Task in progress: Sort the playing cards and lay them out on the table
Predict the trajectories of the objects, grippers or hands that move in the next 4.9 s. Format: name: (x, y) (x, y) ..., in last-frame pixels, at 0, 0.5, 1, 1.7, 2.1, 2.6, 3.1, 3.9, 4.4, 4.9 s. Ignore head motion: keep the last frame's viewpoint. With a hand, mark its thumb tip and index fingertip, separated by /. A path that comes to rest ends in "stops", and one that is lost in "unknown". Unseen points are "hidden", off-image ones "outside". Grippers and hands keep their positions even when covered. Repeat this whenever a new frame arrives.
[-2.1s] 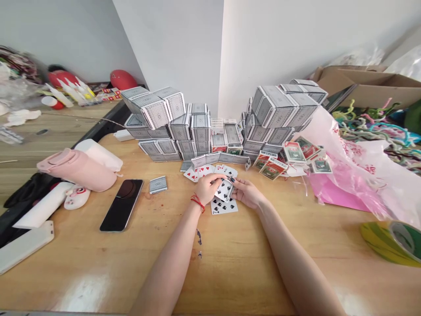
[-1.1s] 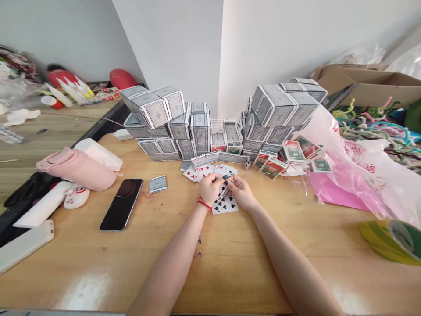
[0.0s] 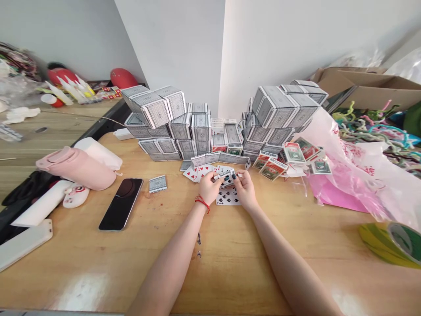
left hand: (225, 177)/(221, 180) (226, 178)/(221, 178) (219, 175)/(220, 172) (218, 173)/(223, 177) (224, 178)/(228, 177) (221, 178)/(226, 175) (219, 180)/(227, 181) (221, 176)/(224, 170) (228, 177)/(226, 184) (223, 176)/(224, 177)
right hand: (234, 177)/(235, 174) (233, 178)/(235, 173) (233, 178)/(234, 178) (232, 179)/(237, 181) (234, 179)/(235, 177) (233, 180)/(232, 177) (233, 179)/(229, 179) (232, 179)/(234, 182) (230, 180)/(231, 183) (226, 184)/(227, 185)

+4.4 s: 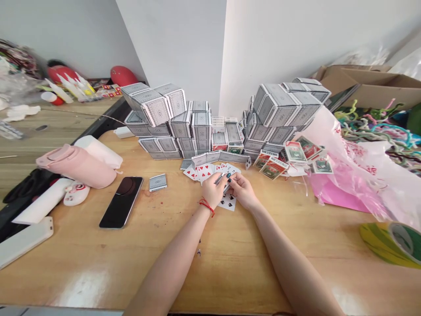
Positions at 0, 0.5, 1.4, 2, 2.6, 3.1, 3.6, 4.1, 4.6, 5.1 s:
folded playing cards: (226, 183) (225, 184) (225, 183) (227, 176) (227, 176) (229, 179) (228, 183) (230, 182) (233, 175) (235, 175)
left hand: (228, 176)/(226, 183) (223, 175)/(224, 176) (226, 176)/(224, 182) (222, 173)/(224, 175) (224, 177)/(222, 169) (224, 177)/(225, 178) (228, 176)/(235, 179) (223, 172)/(232, 175) (221, 172)/(227, 175) (233, 186)/(230, 185)
right hand: (230, 180)/(231, 182) (226, 184)/(227, 185) (226, 182)/(227, 183) (234, 177)/(235, 176) (232, 177)/(233, 175) (235, 178)/(233, 171) (234, 178)/(232, 174) (238, 176)/(237, 174) (249, 170)/(249, 171) (246, 170)/(236, 170)

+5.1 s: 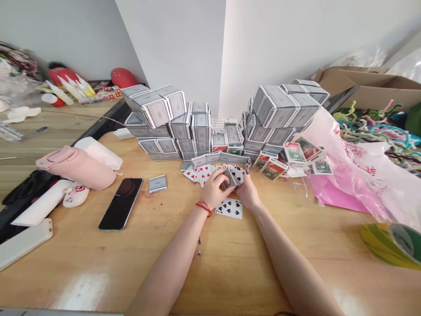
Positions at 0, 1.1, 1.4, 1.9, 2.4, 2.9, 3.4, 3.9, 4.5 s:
left hand: (233, 187)/(230, 186) (230, 186)/(227, 185) (229, 187)/(227, 184) (229, 186)/(227, 186) (236, 191)/(231, 189) (226, 176)/(223, 173) (225, 179)/(225, 172) (233, 190)/(230, 172) (228, 186)/(229, 169)
right hand: (246, 171)/(236, 171) (233, 181)/(231, 169) (231, 183)/(229, 170) (234, 179)/(230, 168) (234, 182)/(234, 167) (229, 189)/(235, 166) (229, 183)/(235, 168) (235, 180)/(235, 167) (237, 177)/(233, 166)

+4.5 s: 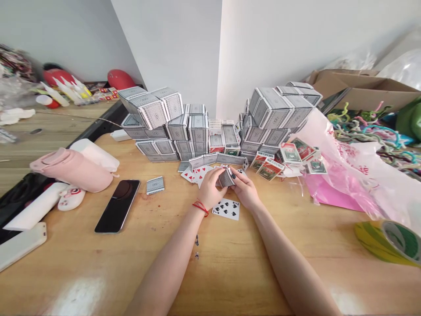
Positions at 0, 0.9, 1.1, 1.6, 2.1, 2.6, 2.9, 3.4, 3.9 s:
folded playing cards: (227, 178) (227, 181) (228, 179) (227, 176) (231, 177) (227, 182) (227, 182) (226, 186) (227, 187)
left hand: (225, 186)/(226, 170) (220, 187)/(229, 174) (220, 186)/(229, 173) (219, 184)/(227, 170) (226, 186)/(234, 174) (226, 182)/(223, 177) (226, 182)/(224, 180) (223, 178)/(220, 184) (223, 178)/(221, 188)
right hand: (235, 178)/(230, 167) (230, 179)/(228, 178) (232, 178)/(229, 179) (227, 183)/(225, 173) (228, 182)/(227, 176) (232, 176)/(229, 186) (232, 176)/(235, 190) (229, 180)/(231, 192) (231, 178)/(230, 189)

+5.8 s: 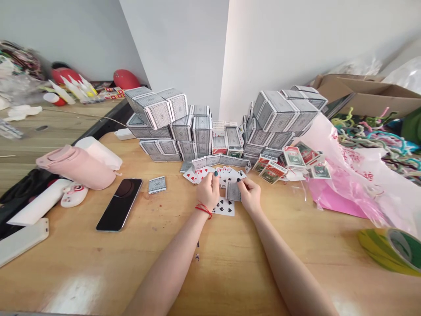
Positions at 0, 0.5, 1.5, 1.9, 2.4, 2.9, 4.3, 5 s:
folded playing cards: (233, 191) (233, 203) stops
black-suit playing card: hidden (239, 178) (246, 174) (239, 175) (238, 178) (240, 179) stops
left hand: (217, 177)/(219, 181) (227, 187)/(228, 173) (218, 179)/(220, 175) (214, 174)/(214, 171) (223, 179)/(222, 177) (223, 177)/(222, 180) (220, 177)/(220, 186) (226, 182)/(229, 179)
right hand: (239, 181)/(239, 190) (235, 181)/(246, 174) (248, 176)/(253, 176) (239, 176)/(243, 175) (235, 178)/(234, 176) (238, 176)/(234, 181) (232, 180)/(233, 176) (233, 181)/(233, 176)

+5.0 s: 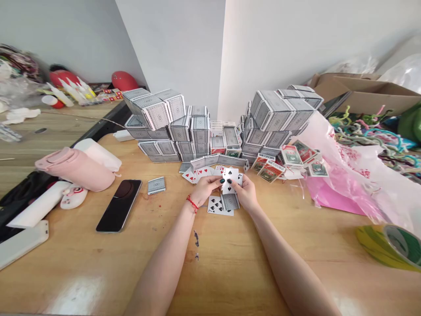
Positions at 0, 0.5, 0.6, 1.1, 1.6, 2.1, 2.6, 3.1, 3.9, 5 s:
black-suit playing card: (240, 179) (239, 179) (239, 179) (237, 181) (234, 180) (233, 180) (235, 178) (235, 181) (231, 180) (231, 180)
left hand: (225, 182)/(228, 179) (226, 180)/(225, 184) (225, 179)/(224, 185) (220, 178)/(218, 186) (219, 176)/(217, 190) (217, 176)/(217, 184) (226, 183)/(226, 184) (227, 185)/(230, 181) (224, 181)/(223, 186) (221, 179)/(215, 190)
right hand: (231, 181)/(231, 175) (230, 182)/(231, 176) (229, 181)/(230, 177) (226, 183)/(228, 180) (228, 182)/(227, 184) (229, 183)/(224, 181) (234, 182)/(232, 186) (237, 182)/(233, 181) (233, 182)/(230, 180) (231, 182)/(227, 182)

